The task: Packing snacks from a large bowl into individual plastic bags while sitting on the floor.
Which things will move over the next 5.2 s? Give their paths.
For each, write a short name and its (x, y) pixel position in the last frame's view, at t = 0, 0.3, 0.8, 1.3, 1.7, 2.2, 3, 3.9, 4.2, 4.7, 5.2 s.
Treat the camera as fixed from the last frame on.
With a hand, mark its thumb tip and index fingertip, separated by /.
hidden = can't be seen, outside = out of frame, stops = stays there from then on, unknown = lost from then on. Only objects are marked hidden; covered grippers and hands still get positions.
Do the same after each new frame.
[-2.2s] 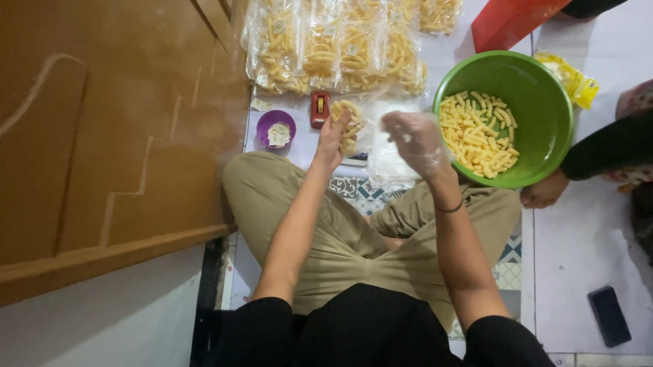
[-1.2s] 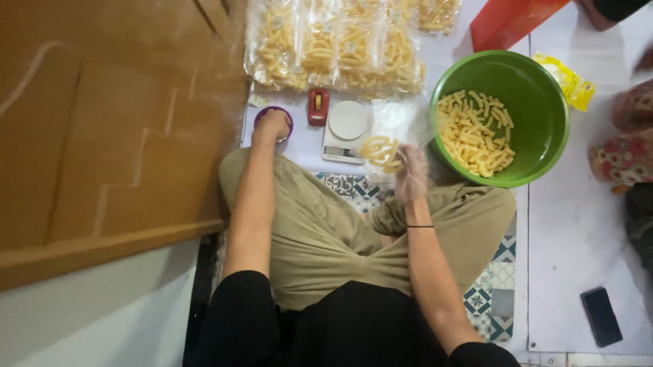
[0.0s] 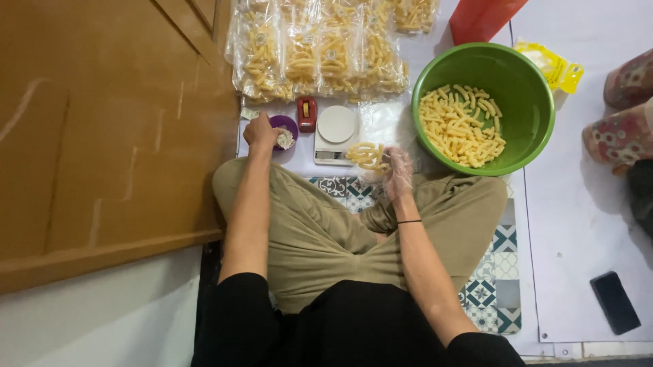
clear plastic bag of yellow snacks: (368, 156) (368, 157) (368, 156) (363, 162) (362, 156) (371, 137) (380, 130) (378, 137) (373, 139) stops
small white sachet: hidden hidden (276, 127) (320, 126) hidden hidden hidden hidden hidden hidden hidden
left hand: (278, 131)/(268, 124) (270, 131)/(269, 129) (277, 129)/(269, 127) (309, 130)/(321, 127) (338, 99)/(339, 91) (363, 116)/(358, 112) (343, 120)/(342, 104) (309, 106)/(318, 96) (318, 123)/(318, 115) (347, 131)/(348, 134) (352, 136)/(349, 136)
right hand: (390, 148)/(392, 149) (390, 149)/(393, 150) (391, 148)/(393, 150) (384, 151)/(385, 150) (382, 145)/(381, 148) (395, 131)/(391, 131) (390, 125)/(377, 118) (391, 128)/(383, 128) (392, 125)/(381, 126) (386, 129)/(364, 128) (387, 124)/(377, 122)

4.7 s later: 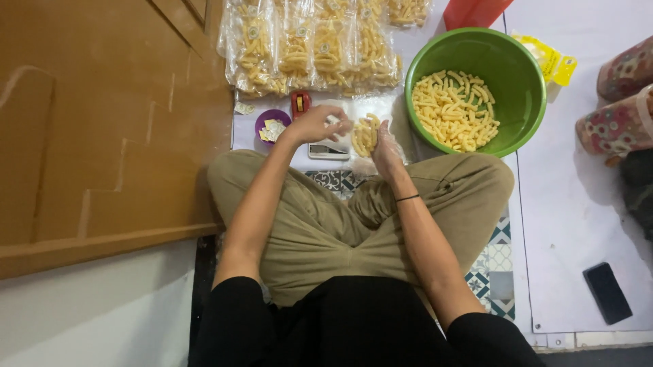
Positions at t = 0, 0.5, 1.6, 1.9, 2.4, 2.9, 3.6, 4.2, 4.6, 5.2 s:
clear plastic bag of yellow snacks: (365, 135) (366, 133) (367, 131) (366, 132) (366, 133) (366, 132) (365, 132) (368, 125) (350, 128) (347, 140)
left hand: (344, 122)/(346, 125) (350, 128)/(347, 128) (355, 131)/(359, 123) (354, 133)/(359, 121) (354, 133)/(358, 126) (356, 137)/(360, 118) (363, 119)/(362, 118) (361, 132)/(355, 110) (339, 116)/(343, 113) (334, 115)/(322, 93)
right hand: (385, 121)/(362, 120) (385, 115)/(375, 113) (384, 119)/(369, 115) (383, 121)/(370, 117) (381, 122)/(370, 116) (378, 124)/(370, 117) (365, 129)/(366, 119) (373, 124)/(372, 116) (366, 125)/(368, 118) (352, 142)/(356, 128)

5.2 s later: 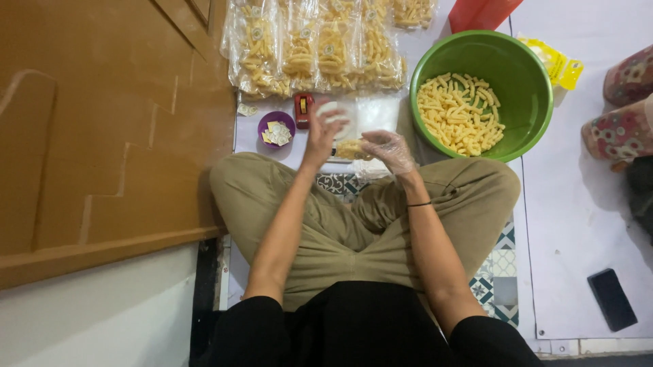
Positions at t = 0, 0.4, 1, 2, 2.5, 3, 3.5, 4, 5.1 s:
clear plastic bag of yellow snacks: (351, 146) (351, 152) (350, 151) (351, 153) (355, 159) stops
left hand: (339, 120)/(327, 98) (322, 112)/(323, 116) (344, 123)/(346, 118) (339, 127)/(343, 122) (336, 128)/(337, 128) (343, 130)/(340, 129) (342, 125)/(343, 126) (346, 131)/(345, 130) (342, 132)/(347, 129)
right hand: (356, 148)/(361, 133) (355, 152)/(356, 141) (386, 116)/(393, 101) (380, 124)/(380, 122) (380, 129)/(374, 122) (386, 128)/(381, 128) (380, 126)/(380, 120) (372, 130)/(371, 125) (372, 123)/(373, 123)

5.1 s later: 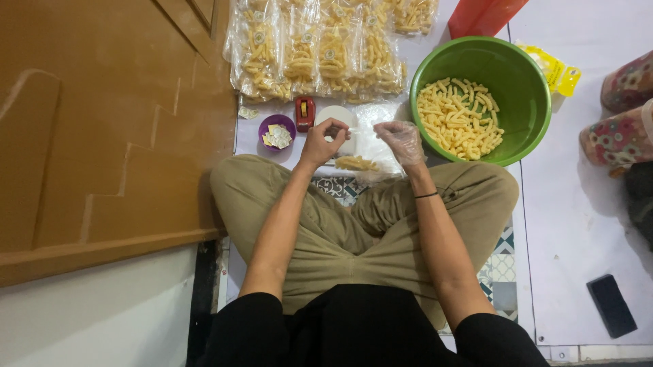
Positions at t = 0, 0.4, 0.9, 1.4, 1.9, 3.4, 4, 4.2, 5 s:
left hand: (344, 133)/(348, 130) (346, 131)/(346, 128) (341, 132)/(343, 127) (342, 134)/(344, 130) (344, 133)/(345, 129) (346, 136)/(346, 132) (351, 139)/(351, 133) (352, 141)/(350, 136) (360, 136)/(358, 137)
right hand: (373, 124)/(374, 125) (378, 132)/(377, 128) (378, 129)/(374, 127) (379, 131)/(377, 126) (377, 134)/(381, 129) (380, 130)/(375, 130) (370, 136)/(369, 132) (369, 136)/(369, 135) (364, 140)/(362, 138)

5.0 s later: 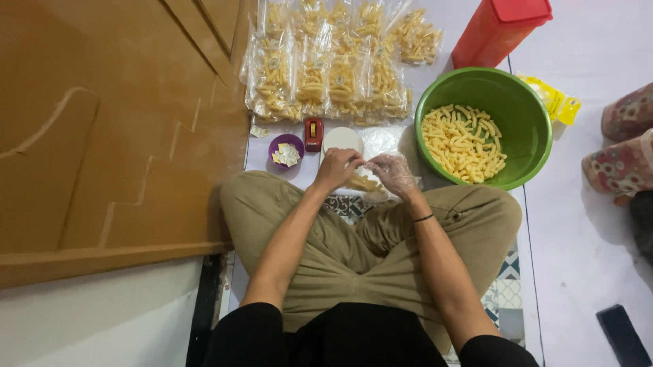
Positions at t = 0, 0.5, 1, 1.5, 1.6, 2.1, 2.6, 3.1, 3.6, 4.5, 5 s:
clear plastic bag of yellow snacks: (362, 178) (376, 171) (372, 172) (373, 172) (372, 173) (371, 171) (371, 171) (376, 176) (377, 176) (369, 159) (369, 156)
left hand: (365, 162)/(363, 163) (325, 156)/(322, 161) (307, 146)/(303, 143) (311, 142)/(309, 145) (309, 143)/(310, 146) (309, 152)/(307, 154) (306, 154)/(305, 156) (375, 165)/(374, 162) (377, 159)/(372, 161) (356, 147)/(356, 149) (345, 151)/(342, 148)
right hand: (369, 166)/(367, 164) (384, 155)/(384, 157) (381, 155)/(381, 157) (382, 156)/(382, 157) (381, 156)/(382, 158) (380, 155)/(381, 156) (381, 155)/(382, 157) (379, 153)/(380, 157) (377, 157)/(376, 161) (389, 147)/(395, 139) (378, 153)/(388, 148)

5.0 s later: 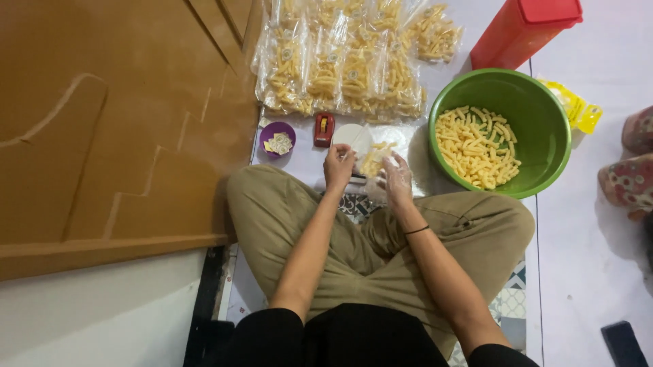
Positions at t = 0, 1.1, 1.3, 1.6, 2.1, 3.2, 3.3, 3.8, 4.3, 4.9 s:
clear plastic bag of yellow snacks: (375, 159) (319, 78) stops
left hand: (352, 152)/(348, 149) (354, 155)/(355, 149) (373, 180)/(376, 162) (357, 150)/(351, 132) (388, 188)/(396, 165) (365, 148)/(362, 145) (353, 145)/(351, 146) (358, 143)/(356, 144) (379, 160)/(359, 130) (356, 143)/(362, 150)
right hand: (384, 156)/(395, 152) (384, 188)/(393, 154) (375, 183)/(383, 158) (382, 173)/(390, 169) (389, 170)/(388, 170) (399, 156)/(403, 138) (400, 151)/(410, 123) (386, 158)/(395, 139) (400, 171)/(402, 168) (393, 160)/(395, 159)

